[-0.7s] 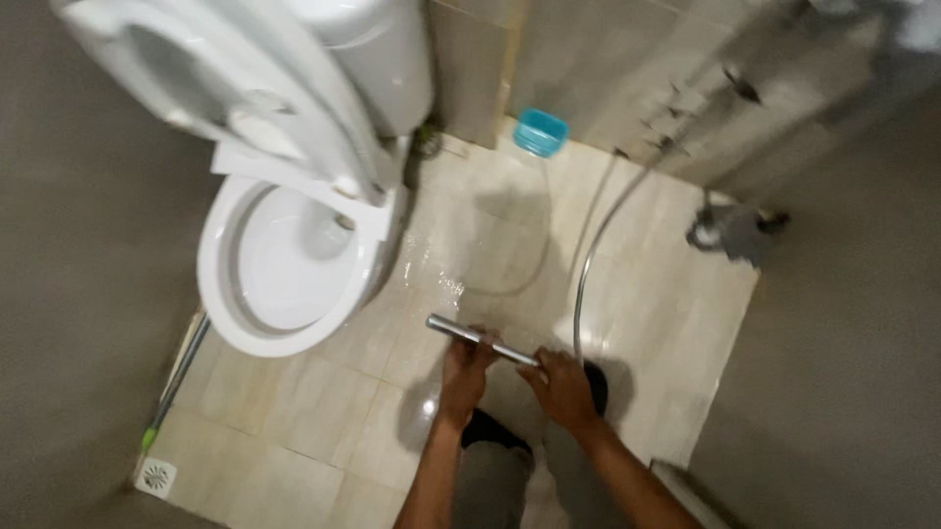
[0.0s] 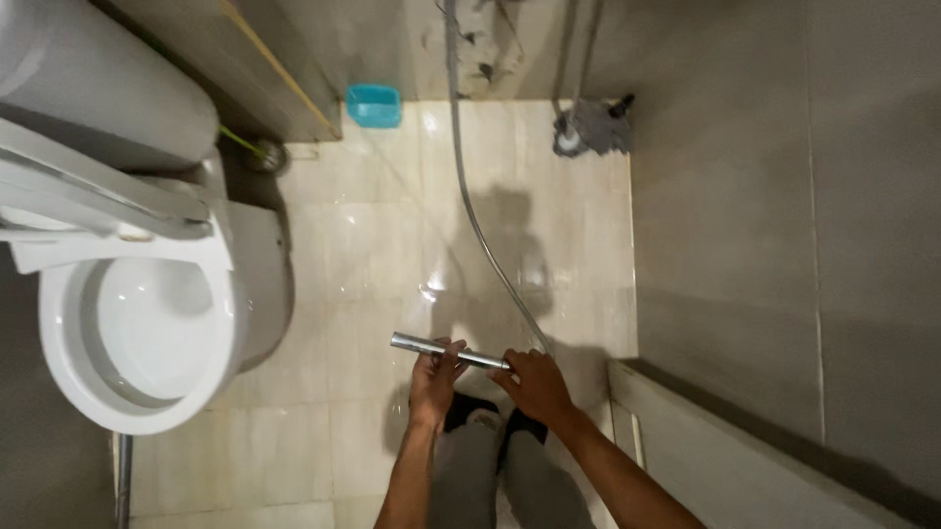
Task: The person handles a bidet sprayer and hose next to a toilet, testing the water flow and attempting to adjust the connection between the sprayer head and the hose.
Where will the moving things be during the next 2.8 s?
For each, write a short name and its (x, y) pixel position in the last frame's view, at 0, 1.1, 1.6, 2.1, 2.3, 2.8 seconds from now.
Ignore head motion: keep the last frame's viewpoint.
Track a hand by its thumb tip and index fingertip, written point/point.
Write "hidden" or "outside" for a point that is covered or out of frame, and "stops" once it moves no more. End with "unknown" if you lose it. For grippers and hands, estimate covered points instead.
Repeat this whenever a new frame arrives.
chrome bidet sprayer: (451, 351) (519, 438) (465, 444) (481, 453) (505, 465) (537, 487)
flexible metal hose: (469, 209) (512, 275) (516, 279) (482, 288) (497, 284) (524, 320)
left hand: (453, 348)/(454, 341) (516, 432)/(522, 428) (466, 442)/(474, 436) (486, 454)/(486, 439) (510, 465)/(507, 448) (544, 487)/(541, 468)
right hand: (487, 374)/(509, 373) (550, 478)/(572, 492) (500, 477)/(517, 474) (512, 499)/(523, 513) (532, 516)/(542, 528) outside

